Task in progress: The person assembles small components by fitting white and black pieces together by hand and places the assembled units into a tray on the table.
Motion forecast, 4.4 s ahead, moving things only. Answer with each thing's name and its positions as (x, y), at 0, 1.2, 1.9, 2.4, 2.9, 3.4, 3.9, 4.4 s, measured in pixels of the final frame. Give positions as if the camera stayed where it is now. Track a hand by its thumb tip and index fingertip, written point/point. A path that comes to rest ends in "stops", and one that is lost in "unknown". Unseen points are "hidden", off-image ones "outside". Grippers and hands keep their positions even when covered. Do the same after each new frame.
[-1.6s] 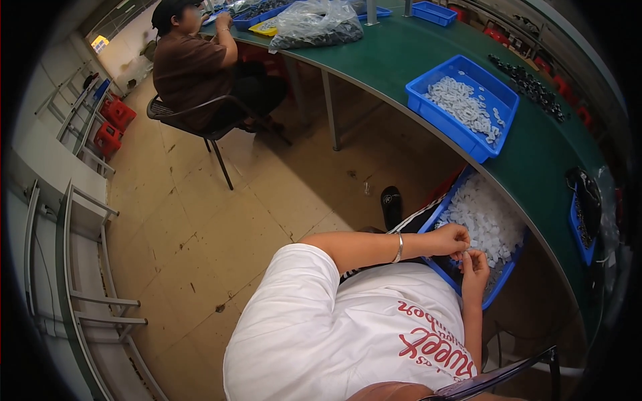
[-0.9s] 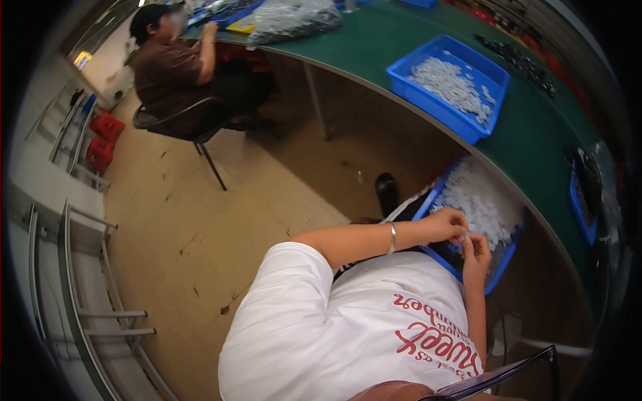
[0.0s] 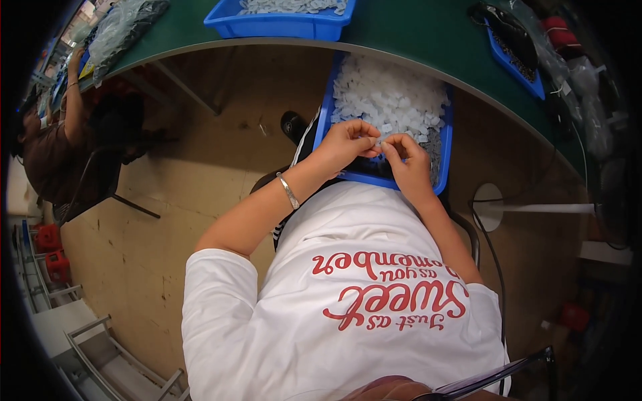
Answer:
right hand: (386, 146)/(388, 145) (405, 138)/(400, 134) (392, 169)/(393, 158) (412, 159)/(414, 152) (408, 158)/(408, 152) (409, 154)/(411, 153) (394, 151)/(390, 147) (394, 150)/(389, 146)

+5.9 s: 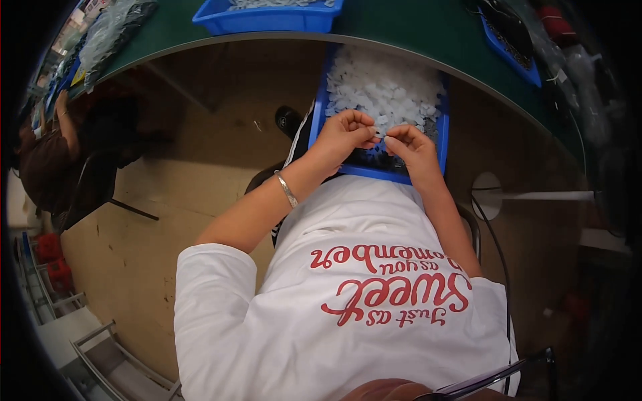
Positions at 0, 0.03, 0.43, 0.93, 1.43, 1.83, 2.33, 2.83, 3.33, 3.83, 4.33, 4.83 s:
left hand: (372, 128)/(371, 124) (373, 129)/(372, 124) (380, 137)/(378, 130) (382, 144)/(382, 139) (376, 138)/(376, 134) (376, 139)/(377, 135) unknown
right hand: (389, 140)/(389, 134) (389, 139)/(389, 134) (390, 144)/(390, 138) (390, 146)/(391, 138) (389, 145)/(387, 140) (389, 145)/(386, 139) (389, 145)/(386, 139) (386, 145)/(384, 140) (376, 154)/(376, 147) (358, 160)/(357, 151) (362, 156)/(362, 152) (385, 132)/(381, 131)

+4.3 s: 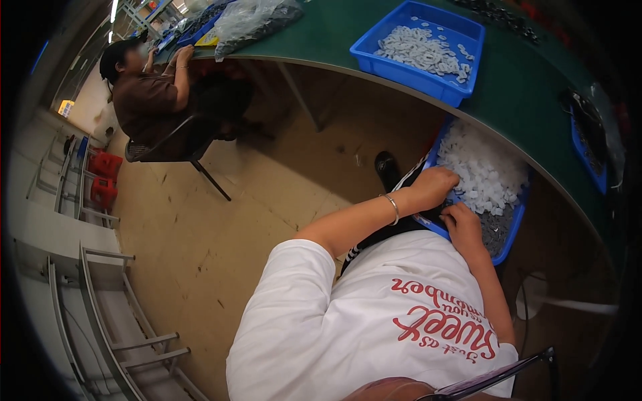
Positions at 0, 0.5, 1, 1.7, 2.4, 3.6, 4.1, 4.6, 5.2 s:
small white plastic piece: hidden (460, 195) (466, 205) (466, 204) (469, 204) (463, 207) (457, 190) (457, 197) (457, 201)
left hand: (449, 188)/(451, 186) (456, 193)/(459, 188) (464, 201)/(462, 203) (463, 201)/(464, 203) (467, 204)/(468, 204) (461, 208)/(462, 206) (455, 191)/(457, 186) (458, 196)/(459, 191) (457, 202)/(460, 197)
right hand: (446, 217)/(447, 214) (471, 203)/(468, 201) (476, 205)/(474, 203) (472, 207)/(471, 205) (473, 208)/(474, 202) (468, 210)/(470, 207) (477, 221)/(478, 217) (477, 235)/(479, 228) (467, 231)/(470, 226)

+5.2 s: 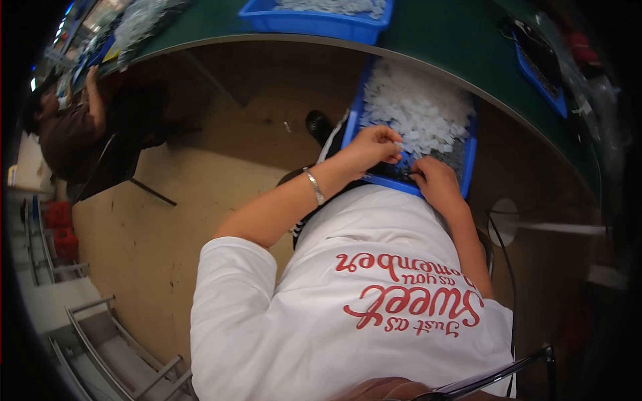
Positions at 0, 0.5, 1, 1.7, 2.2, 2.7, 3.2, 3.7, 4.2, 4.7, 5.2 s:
right hand: (417, 177)/(419, 170) (413, 175)/(415, 171) (409, 172)/(412, 170) (402, 163)/(403, 160) (404, 162)/(403, 159) (419, 151)/(414, 146) (409, 158)/(404, 153) (412, 156)/(409, 152) (428, 174)/(426, 169) (428, 182)/(429, 178) (422, 164)/(420, 157)

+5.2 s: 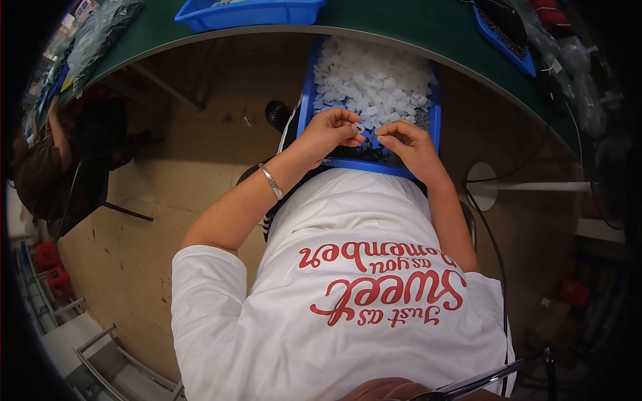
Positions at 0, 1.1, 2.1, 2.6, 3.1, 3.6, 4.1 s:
small white plastic piece: (359, 127) (366, 128) stops
left hand: (355, 127)/(359, 121) (358, 129)/(363, 121) (361, 129)/(361, 120) (364, 134)/(365, 126) (366, 135)/(369, 129) (366, 134)/(370, 127) (361, 131)/(366, 124)

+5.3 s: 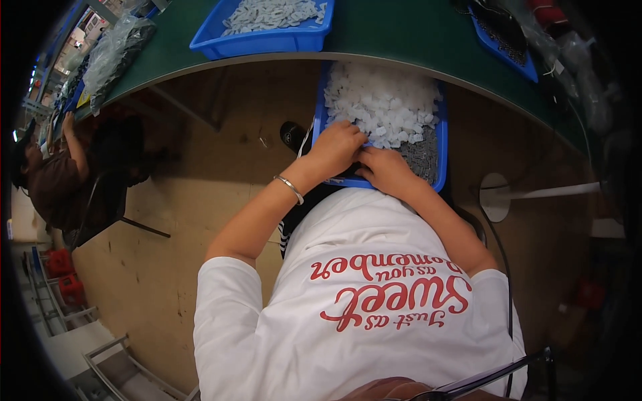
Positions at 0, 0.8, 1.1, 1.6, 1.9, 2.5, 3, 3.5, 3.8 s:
small white plastic piece: hidden hidden (361, 135) (366, 148) (368, 147) (372, 146) (369, 150) (376, 153) hidden
left hand: (358, 148)/(364, 142) (351, 142)/(357, 136) (356, 139)/(354, 132) (366, 152)/(367, 145) (363, 150)/(367, 142) (369, 151)/(371, 141) (367, 151)/(369, 141) (373, 158)/(374, 145) (367, 157)/(372, 144)
right hand: (363, 172)/(358, 164) (360, 173)/(364, 167) (365, 161)/(365, 161) (381, 146)/(378, 143) (377, 147)/(375, 148) (375, 149)/(373, 147) (376, 151)/(374, 148) (380, 158)/(378, 153) (375, 156)/(375, 150)

